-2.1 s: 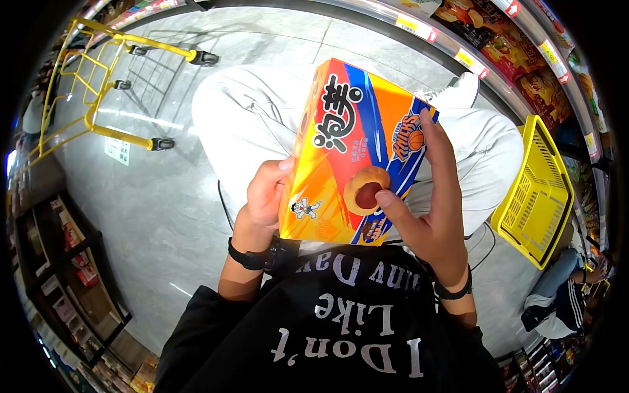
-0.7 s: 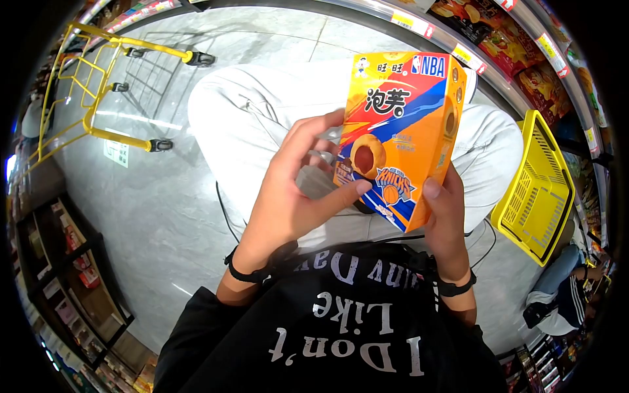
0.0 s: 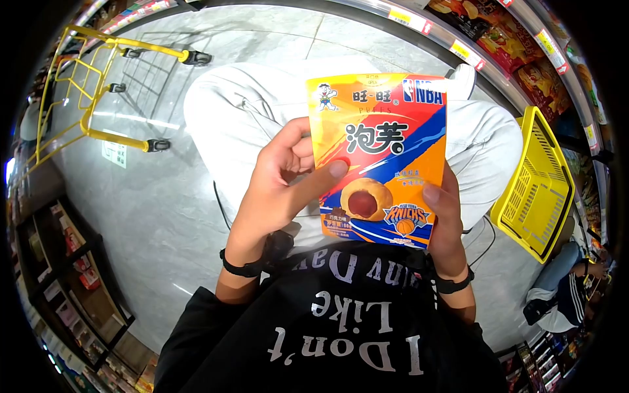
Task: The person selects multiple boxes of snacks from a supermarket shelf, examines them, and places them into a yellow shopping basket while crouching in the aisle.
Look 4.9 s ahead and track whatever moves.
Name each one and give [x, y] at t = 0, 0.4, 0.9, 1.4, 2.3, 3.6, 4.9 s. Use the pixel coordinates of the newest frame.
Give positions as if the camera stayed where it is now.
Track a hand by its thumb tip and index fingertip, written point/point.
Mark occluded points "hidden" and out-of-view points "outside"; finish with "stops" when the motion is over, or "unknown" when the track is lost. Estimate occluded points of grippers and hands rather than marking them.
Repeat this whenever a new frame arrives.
orange Knicks puff snack box: [378, 157] [373, 150] [377, 149] [374, 138] [464, 143] [529, 187] [522, 184]
left hand: [345, 162]/[338, 120] [341, 160]/[330, 116] [340, 155]/[330, 113] [338, 155]/[324, 114] [369, 193]/[374, 141] [388, 185]/[387, 147] [285, 174]/[293, 149]
right hand: [422, 178]/[394, 138] [407, 165]/[408, 131] [410, 163]/[410, 130] [388, 166]/[414, 122] [396, 192]/[470, 114] [513, 172]/[515, 180] unknown

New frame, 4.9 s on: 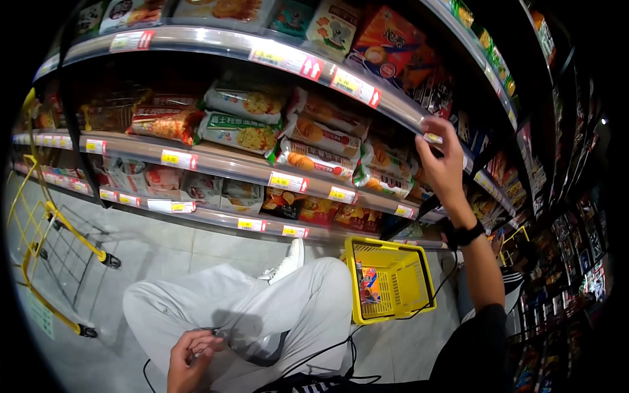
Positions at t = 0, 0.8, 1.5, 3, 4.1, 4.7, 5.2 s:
red Pistons puff snack box: [385, 47] [385, 41] [409, 54] [254, 315] [259, 310] stops
left hand: [212, 345]/[210, 332] [176, 346]/[177, 338] [186, 346]/[185, 335] [236, 329]/[235, 315] [234, 331]/[229, 316] [233, 330]/[230, 316] [245, 339]/[232, 313]
right hand: [419, 135]/[425, 120] [385, 43]/[409, 23] [414, 64]/[439, 47] [277, 321]/[271, 302] [282, 312]/[277, 297] stops

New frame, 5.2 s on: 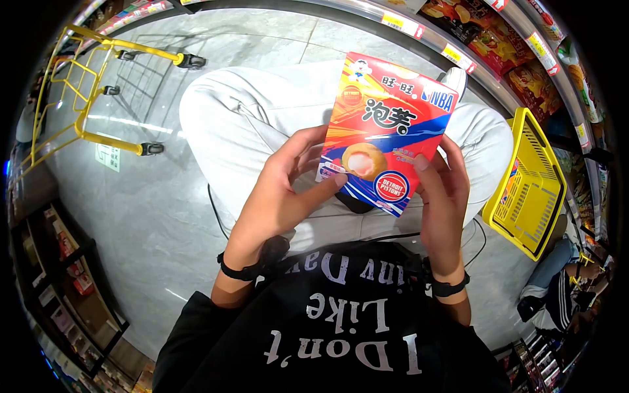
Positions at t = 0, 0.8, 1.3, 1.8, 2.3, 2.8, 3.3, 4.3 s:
red Pistons puff snack box: [385, 133] [333, 154] [335, 142] [343, 139] [350, 135] [366, 155] [358, 161] [454, 163]
left hand: [345, 177]/[341, 127] [335, 207]/[340, 140] [243, 150]/[300, 128] [255, 147]/[300, 126] [268, 135]/[309, 123] [327, 184]/[330, 131] [336, 211]/[322, 111] [415, 219]/[411, 163]
right hand: [417, 156]/[427, 126] [352, 215]/[374, 147] [350, 213]/[384, 128] [372, 197]/[417, 118] [382, 184]/[421, 118] [360, 217]/[409, 116] [358, 231]/[390, 131] [492, 183]/[478, 142]

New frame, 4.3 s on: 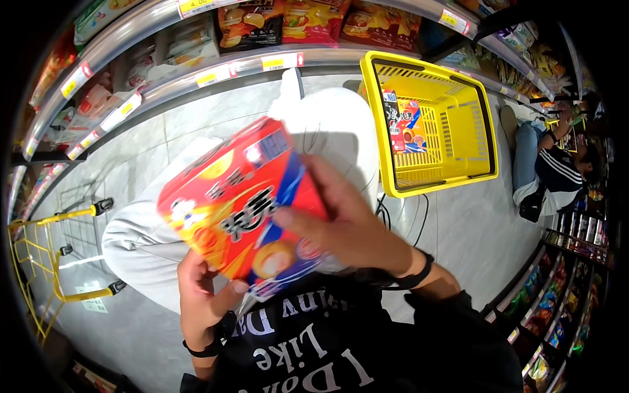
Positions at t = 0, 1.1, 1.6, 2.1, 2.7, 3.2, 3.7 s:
red Pistons puff snack box: [251, 211] [412, 122] stops
left hand: [246, 280]/[229, 230] [199, 257]/[198, 231] [200, 255]/[201, 230] [185, 265]/[186, 242] [192, 255]/[192, 232] [173, 279]/[171, 258] [152, 298]/[148, 280]
right hand: [274, 214]/[273, 164] [425, 110]/[422, 114] [417, 112]/[415, 115] [418, 123]/[415, 121] [414, 107]/[412, 125] [404, 81]/[403, 90] unknown

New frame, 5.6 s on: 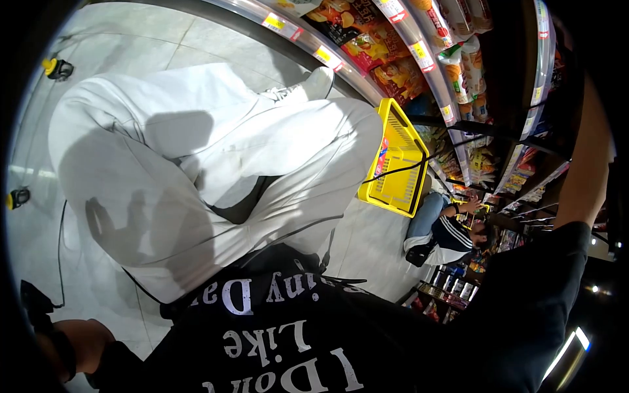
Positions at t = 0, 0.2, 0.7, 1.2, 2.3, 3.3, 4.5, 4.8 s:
pale blue butter cookie packet: hidden hidden [430, 95] [341, 154] [297, 190] stops

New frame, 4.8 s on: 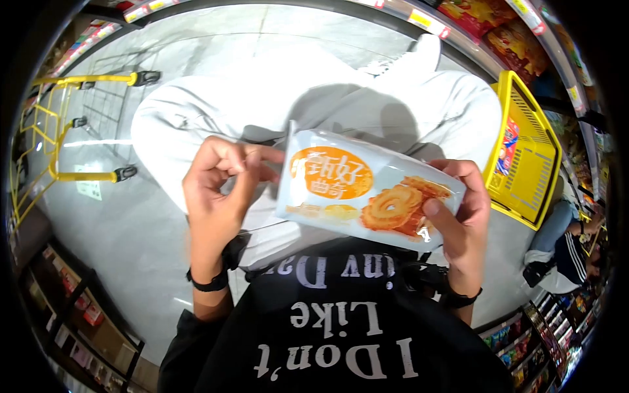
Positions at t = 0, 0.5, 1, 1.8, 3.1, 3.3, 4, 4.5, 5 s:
pale blue butter cookie packet: [368, 187] [371, 183] [387, 178] [394, 190] [394, 179] [403, 174] [395, 166] [392, 169] hidden
left hand: [255, 153]/[242, 162] [262, 159]/[252, 148] [256, 165]/[244, 135] [278, 126]/[299, 144] [378, 216]/[360, 203] [423, 310]/[386, 262] outside/[400, 375] outside/[385, 375] outside/[383, 376]
right hand: [422, 201]/[441, 173] [429, 199]/[444, 175] [445, 196]/[458, 174] [446, 207]/[457, 183] [433, 192]/[452, 168] [442, 188]/[459, 171] [445, 185]/[455, 167] [441, 186]/[453, 168] unknown

